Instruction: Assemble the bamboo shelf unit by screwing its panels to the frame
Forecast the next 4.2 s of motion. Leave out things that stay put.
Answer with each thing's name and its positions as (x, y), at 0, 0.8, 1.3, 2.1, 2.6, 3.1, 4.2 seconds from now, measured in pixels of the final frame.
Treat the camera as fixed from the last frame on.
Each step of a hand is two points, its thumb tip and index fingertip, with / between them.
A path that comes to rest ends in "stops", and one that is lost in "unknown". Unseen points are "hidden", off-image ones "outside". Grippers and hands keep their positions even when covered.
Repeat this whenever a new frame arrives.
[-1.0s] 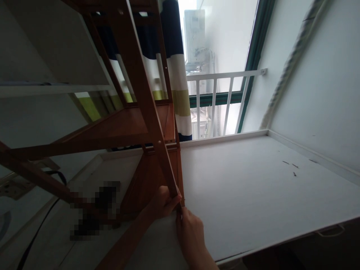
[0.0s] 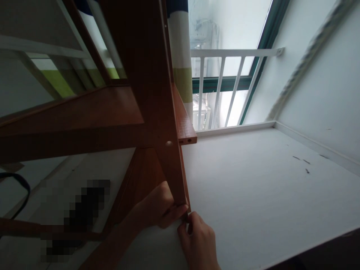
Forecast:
bamboo ladder-style side frame: (76, 137) (104, 135) (109, 182) (115, 180) (95, 171) (83, 199) (75, 237)
three-tier bamboo shelf body: (115, 109) (115, 109) (115, 109) (115, 109) (120, 108) (116, 113) (125, 104)
right hand: (189, 222)/(186, 227) (186, 226)/(184, 233) (187, 228)/(182, 234) (193, 222)/(191, 226) (180, 201)/(181, 191) (182, 200)/(180, 188) (184, 194)/(182, 186)

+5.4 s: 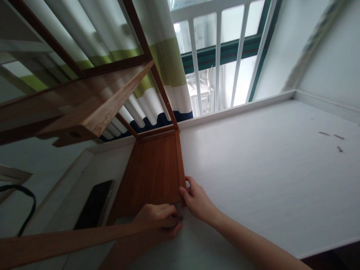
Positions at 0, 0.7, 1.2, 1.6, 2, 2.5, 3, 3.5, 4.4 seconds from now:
bamboo ladder-style side frame: (62, 242) (63, 242) (65, 241) (65, 241) (64, 240) (68, 234) (61, 227) outside outside
three-tier bamboo shelf body: (79, 101) (80, 101) (79, 101) (79, 103) (69, 103) (68, 102) (65, 103) (65, 102) (50, 103)
left hand: (178, 227)/(174, 223) (178, 224)/(178, 224) (179, 226)/(179, 226) (178, 225)/(178, 224) (180, 224)/(180, 226) (185, 221)/(184, 219) (183, 219)/(187, 218) (182, 222)/(183, 219) (188, 218)/(176, 213)
right hand: (181, 189)/(180, 180) (181, 189)/(180, 180) (181, 189)/(180, 180) (182, 189)/(180, 181) (182, 186)/(179, 183) (181, 187)/(179, 183) (181, 188)/(179, 188) (180, 188)/(178, 190) (176, 188)/(174, 189)

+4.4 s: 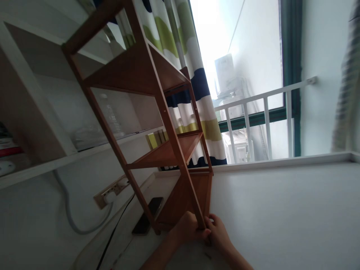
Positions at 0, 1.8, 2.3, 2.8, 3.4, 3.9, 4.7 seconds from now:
left hand: (210, 233)/(202, 234) (205, 230)/(203, 231) (191, 217)/(181, 193) (190, 178)/(174, 156) (193, 187)/(187, 162) (192, 188)/(184, 159) (193, 184)/(188, 158)

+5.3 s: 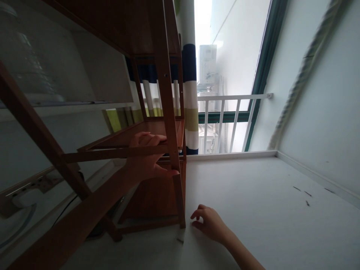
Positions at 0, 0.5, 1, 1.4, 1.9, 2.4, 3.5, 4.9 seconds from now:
bamboo ladder-style side frame: (118, 153) (120, 153) (123, 153) (122, 153) (122, 153) (124, 154) (125, 157) (133, 156)
three-tier bamboo shelf body: (145, 133) (142, 133) (141, 131) (142, 132) (141, 132) (140, 131) (140, 132) (133, 135)
small metal screw: (180, 241) (183, 240) (186, 238) (183, 241) (176, 203) (171, 160) (176, 157) hidden
left hand: (178, 176)/(172, 145) (178, 176)/(172, 147) (177, 175)/(173, 147) (177, 175)/(173, 147) (177, 178)/(172, 146) (177, 174)/(170, 147) (178, 177)/(171, 146) (56, 183)/(12, 170)
right hand: (194, 225)/(190, 221) (189, 239)/(184, 240) (193, 236)/(188, 237) (191, 238)/(187, 238) (183, 208)/(183, 211) (175, 168)/(170, 164) (172, 162)/(170, 150) (171, 161)/(170, 154)

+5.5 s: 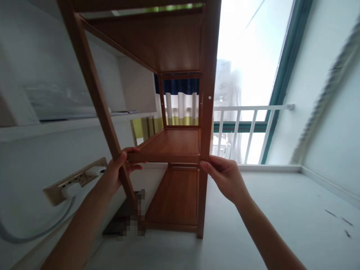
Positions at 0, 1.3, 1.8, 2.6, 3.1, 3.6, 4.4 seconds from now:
bamboo ladder-style side frame: (164, 157) (157, 144) (166, 148) (184, 156) (184, 158) (178, 159) (179, 160)
three-tier bamboo shelf body: (175, 142) (185, 137) (183, 139) (179, 143) (175, 145) (170, 147) (169, 146)
small metal screw: hidden hidden (207, 224) (169, 196) (134, 179) (129, 170) (134, 167)
left hand: (130, 151)/(139, 152) (135, 142)/(145, 144) unknown
right hand: (203, 165)/(199, 168) (204, 231)/(203, 222) (209, 229)/(206, 231) (172, 212)/(164, 208) (139, 187)/(132, 185) (135, 179)/(128, 177) (138, 169)/(142, 166)

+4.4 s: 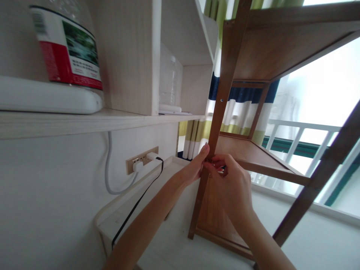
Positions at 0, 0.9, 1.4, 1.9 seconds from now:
left hand: (207, 144)/(223, 147) (210, 145)/(224, 160) (210, 145)/(221, 152) (210, 145)/(222, 154)

